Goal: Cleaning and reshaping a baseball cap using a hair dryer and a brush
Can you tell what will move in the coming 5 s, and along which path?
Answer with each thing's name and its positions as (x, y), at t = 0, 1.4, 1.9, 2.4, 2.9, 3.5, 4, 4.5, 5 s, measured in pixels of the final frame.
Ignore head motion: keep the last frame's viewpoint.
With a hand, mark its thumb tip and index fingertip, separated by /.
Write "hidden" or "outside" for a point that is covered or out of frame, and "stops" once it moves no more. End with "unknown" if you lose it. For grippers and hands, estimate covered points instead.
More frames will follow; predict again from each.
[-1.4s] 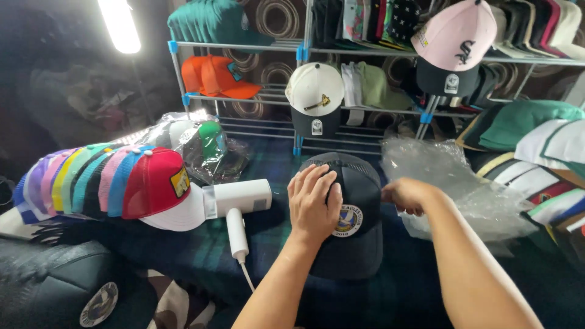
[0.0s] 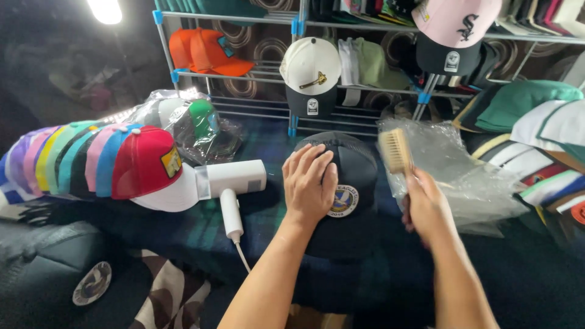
wooden brush: (397, 157) (375, 141) (398, 130) (373, 148) (308, 133) (335, 126) (338, 121) (275, 161) (282, 167)
left hand: (337, 167)/(334, 154) (335, 167)/(335, 156) (355, 165)/(345, 152) (354, 146)/(355, 131) (296, 136)/(291, 140) (311, 130)/(313, 135) (304, 144)/(319, 140) (266, 186)/(265, 172) (279, 201)/(272, 178)
right hand: (407, 181)/(400, 178) (392, 165)/(387, 166) (404, 170)/(408, 164) (345, 181)/(347, 163) stops

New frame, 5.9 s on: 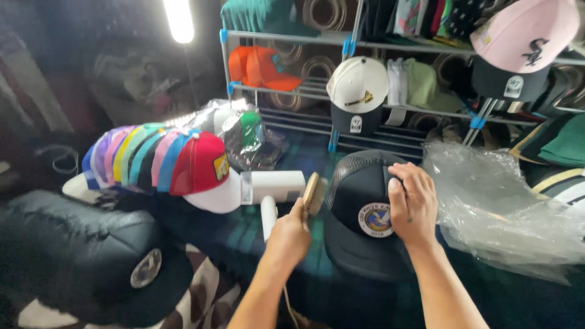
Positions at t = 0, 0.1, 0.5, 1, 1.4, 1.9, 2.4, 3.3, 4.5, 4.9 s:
wooden brush: (313, 196) (332, 175) (318, 180) (347, 166) (325, 176) (342, 154) (367, 145) (342, 151) (330, 163) (333, 161)
left hand: (305, 214)/(302, 199) (321, 204)/(316, 181) (311, 213)/(307, 188) (324, 191)/(330, 170) (307, 185)/(310, 181) (326, 160)/(326, 162) (338, 149)/(338, 156) (322, 160)/(323, 159) (308, 168)/(314, 167) (311, 190)/(315, 188)
right hand: (394, 179)/(391, 169) (395, 179)/(392, 169) (395, 182)/(391, 171) (394, 178)/(392, 168) (388, 204)/(392, 182) (388, 205)/(394, 183) (389, 206)/(393, 184) stops

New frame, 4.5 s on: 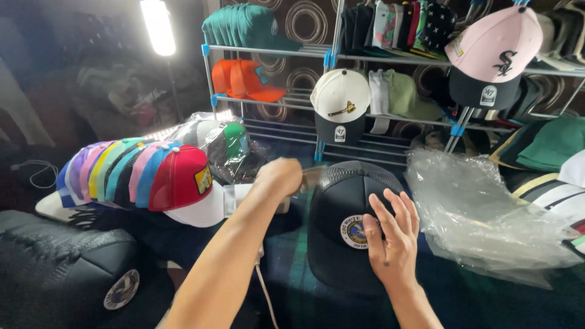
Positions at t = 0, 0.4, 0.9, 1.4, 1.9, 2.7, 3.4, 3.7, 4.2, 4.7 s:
wooden brush: (311, 176) (313, 174) (298, 235) (304, 206) (352, 179) (359, 159) (383, 161) (415, 180) (413, 242) (404, 177)
left hand: (288, 182)/(295, 180) (292, 204)/(296, 202) (294, 255)/(290, 239) (298, 232)/(294, 211) (377, 206)/(374, 223) (379, 234)/(362, 207) (381, 212)/(360, 203) (379, 214)/(359, 204) stops
right hand: (369, 219)/(372, 198) (369, 223)/(373, 201) (370, 225)/(373, 204) (370, 224)/(372, 202) (367, 239)/(372, 207) (384, 169)/(376, 157) (406, 180)/(401, 173) (424, 212)/(422, 201) (421, 269)/(423, 255) (425, 190)/(421, 176)

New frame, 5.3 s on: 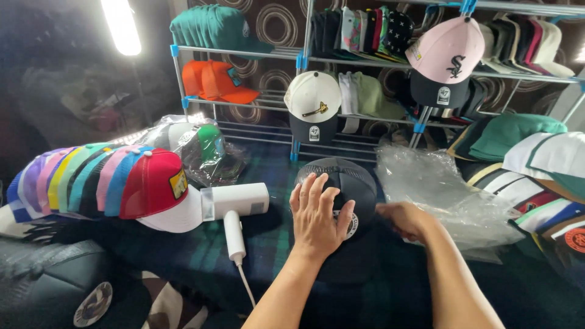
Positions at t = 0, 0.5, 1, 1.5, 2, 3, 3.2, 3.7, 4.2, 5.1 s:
wooden brush: (378, 211) (358, 156) (388, 223) (386, 192) (387, 205) (361, 159) (378, 200) (381, 198) (383, 184) (409, 191)
right hand: (382, 201)/(382, 214) (378, 170)/(374, 167) (396, 239)/(396, 228) (401, 227)/(395, 204) (395, 240)/(402, 219) (375, 170)/(371, 169) (393, 193)/(383, 188) (388, 197)/(382, 198) (392, 202)/(390, 190) (408, 223)/(412, 216)

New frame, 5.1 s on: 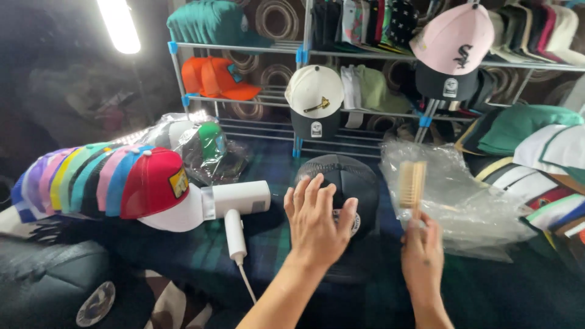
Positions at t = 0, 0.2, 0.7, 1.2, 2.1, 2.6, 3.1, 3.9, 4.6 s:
wooden brush: (412, 189) (386, 158) (324, 145) (313, 156) (347, 139) (341, 144) (358, 146) (283, 187) (296, 194)
black mesh cap with round eagle patch: (340, 214) (329, 211) (338, 204) (337, 199) (338, 199) (342, 194) (342, 195) (338, 195) (338, 192)
left hand: (356, 203)/(339, 190) (390, 201)/(369, 164) (310, 143)/(307, 153) (296, 157)/(301, 164) (326, 143)/(321, 150) (317, 145)/(321, 149) (343, 136)/(329, 151) (265, 190)/(261, 197) (281, 221)/(275, 201)
right hand: (411, 222)/(415, 215) (378, 212)/(392, 192) (341, 211)/(343, 195) (343, 212)/(344, 201) (359, 195)/(358, 190) (356, 208)/(356, 192) (353, 215)/(358, 196) stops

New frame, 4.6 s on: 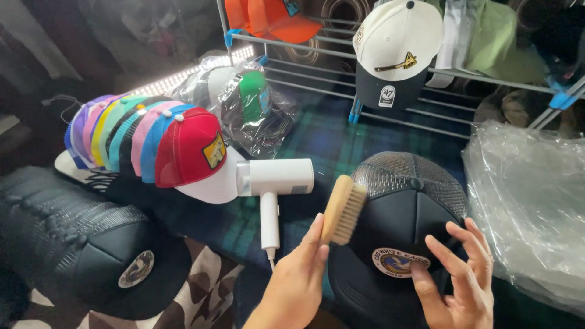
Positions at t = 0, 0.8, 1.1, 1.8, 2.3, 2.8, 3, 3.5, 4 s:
wooden brush: (341, 212) (331, 191) (325, 212) (316, 206) (400, 204) (405, 145) (342, 201) (415, 154) (408, 153)
black mesh cap with round eagle patch: (400, 238) (402, 235) (403, 237) (412, 230) (416, 231) (402, 228) (389, 225) (403, 224) (407, 228)
left hand: (317, 248)/(314, 215) (316, 219)/(317, 196) (314, 241)/(313, 220) (337, 231)/(327, 223) (405, 264)/(394, 265) (438, 259)/(441, 259) (432, 253)/(441, 254) (440, 261)/(436, 246) (440, 265)/(434, 243)
right hand: (418, 269)/(430, 244) (421, 264)/(432, 244) (421, 264)/(432, 244) (396, 296)/(396, 263) (455, 267)/(444, 229) (426, 134)/(423, 136) (377, 191)/(386, 188) (439, 150)/(441, 154) (453, 169)/(438, 161)

